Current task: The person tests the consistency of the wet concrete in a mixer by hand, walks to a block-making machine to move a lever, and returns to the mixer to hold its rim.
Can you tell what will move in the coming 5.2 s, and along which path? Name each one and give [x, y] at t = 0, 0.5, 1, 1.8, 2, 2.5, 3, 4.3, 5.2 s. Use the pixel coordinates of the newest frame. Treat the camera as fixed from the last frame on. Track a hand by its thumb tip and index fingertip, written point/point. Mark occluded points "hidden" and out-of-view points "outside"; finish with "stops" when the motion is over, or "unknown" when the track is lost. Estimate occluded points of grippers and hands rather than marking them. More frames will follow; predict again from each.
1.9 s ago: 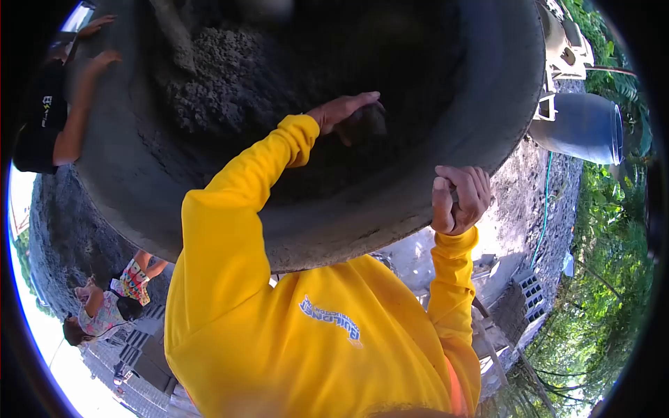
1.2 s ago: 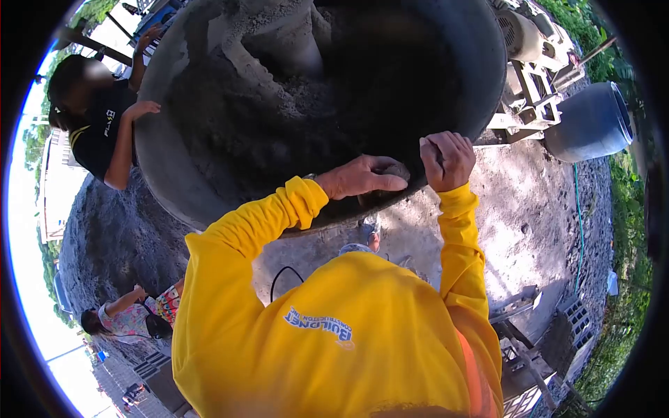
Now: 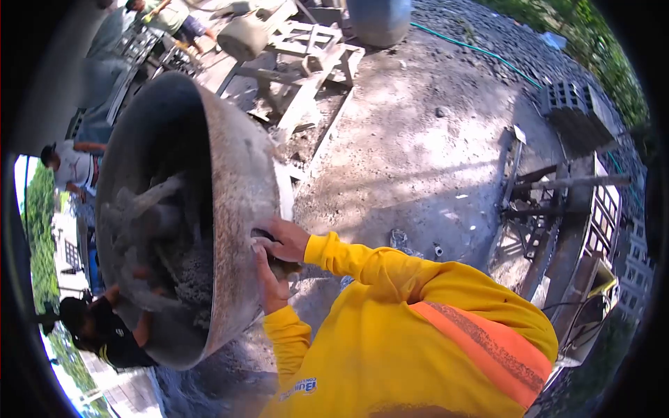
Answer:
left hand: [255, 249]/[268, 237] [321, 201]/[327, 208] [629, 223]/[638, 189] [197, 305]/[196, 297] [173, 311]/[170, 305] [215, 256]/[214, 250] [257, 247]/[256, 244] [256, 182]/[256, 183] [220, 206]/[230, 202]
right hand: [258, 244]/[251, 228] [434, 230]/[435, 230] [459, 240]/[460, 240] [376, 161]/[379, 164] [250, 147]/[255, 140] [180, 192]/[187, 187] [185, 189]/[187, 186] stops

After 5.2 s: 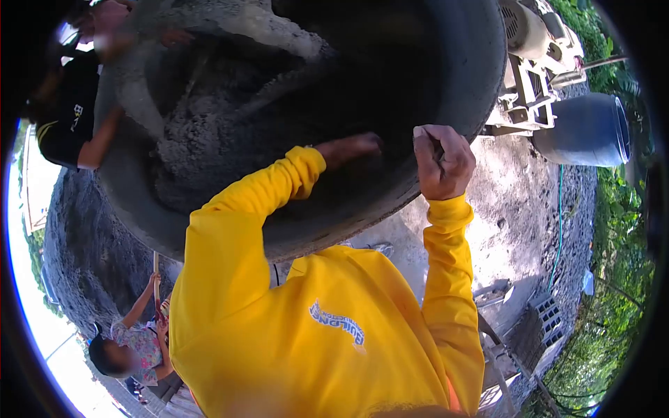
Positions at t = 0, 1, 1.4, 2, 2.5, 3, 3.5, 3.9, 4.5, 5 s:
small grey concrete lump: [368, 159] [328, 222] [374, 292] [389, 241] hidden hidden hidden hidden hidden hidden
left hand: [375, 149]/[382, 151] [342, 237]/[350, 211] [377, 308]/[384, 270] [403, 230]/[395, 227] outside [377, 307]/[378, 290] [186, 234]/[183, 220] [199, 222]/[196, 213] [216, 216]/[213, 206] [414, 182]/[406, 163]
right hand: [422, 131]/[426, 133] [419, 143]/[424, 144] [498, 198]/[487, 193] [413, 356]/[415, 355] [435, 327]/[431, 326] [444, 279]/[442, 280] [476, 143]/[476, 132] [435, 121]/[436, 124] [463, 135]/[459, 134] [467, 228]/[468, 233]

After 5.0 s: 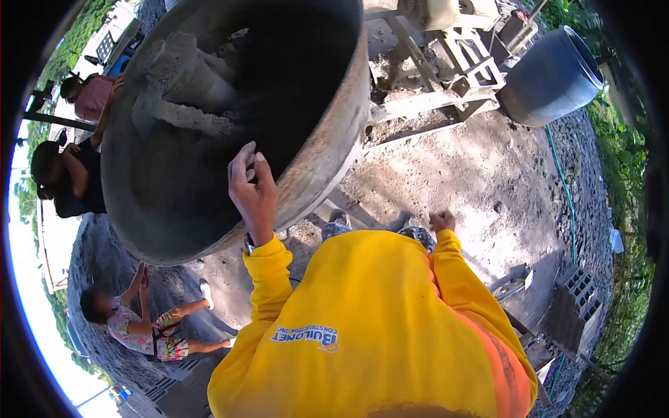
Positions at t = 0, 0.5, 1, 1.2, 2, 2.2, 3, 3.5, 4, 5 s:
left hand: [258, 157]/[251, 147] [253, 153]/[239, 152] [245, 159]/[231, 159] [245, 160]/[232, 160] [246, 161]/[235, 158] [247, 160]/[235, 158] [246, 160]/[237, 158] stops
right hand: [430, 212]/[434, 217] [471, 247]/[468, 251] [443, 206]/[443, 210] [451, 221]/[452, 225] stops

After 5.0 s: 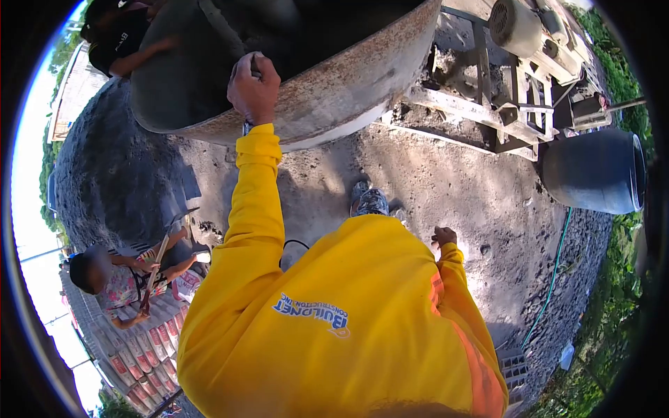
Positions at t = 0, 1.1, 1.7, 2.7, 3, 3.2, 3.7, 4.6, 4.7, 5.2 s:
left hand: [260, 56]/[256, 54] [263, 57]/[257, 53] [266, 55]/[255, 54] [257, 63]/[244, 57] [259, 59]/[247, 56] [264, 58]/[251, 54] [279, 56]/[273, 53] [262, 68]/[273, 61] [261, 65]/[269, 59] [272, 67]/[267, 72]
right hand: [435, 226]/[435, 231] [433, 226]/[433, 229] [420, 242]/[417, 246] [394, 232]/[390, 237] [395, 230]/[390, 236] [393, 232]/[389, 237] [376, 242]/[373, 247] [385, 289]/[385, 294] [387, 289]/[387, 295] [417, 250]/[418, 253]

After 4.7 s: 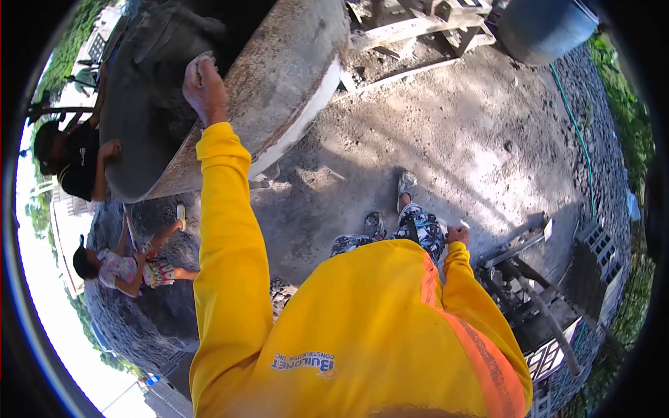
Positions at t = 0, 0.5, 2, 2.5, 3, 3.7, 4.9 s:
right hand: [448, 225]/[452, 230] [451, 168]/[454, 171] [437, 159]/[441, 162] stops

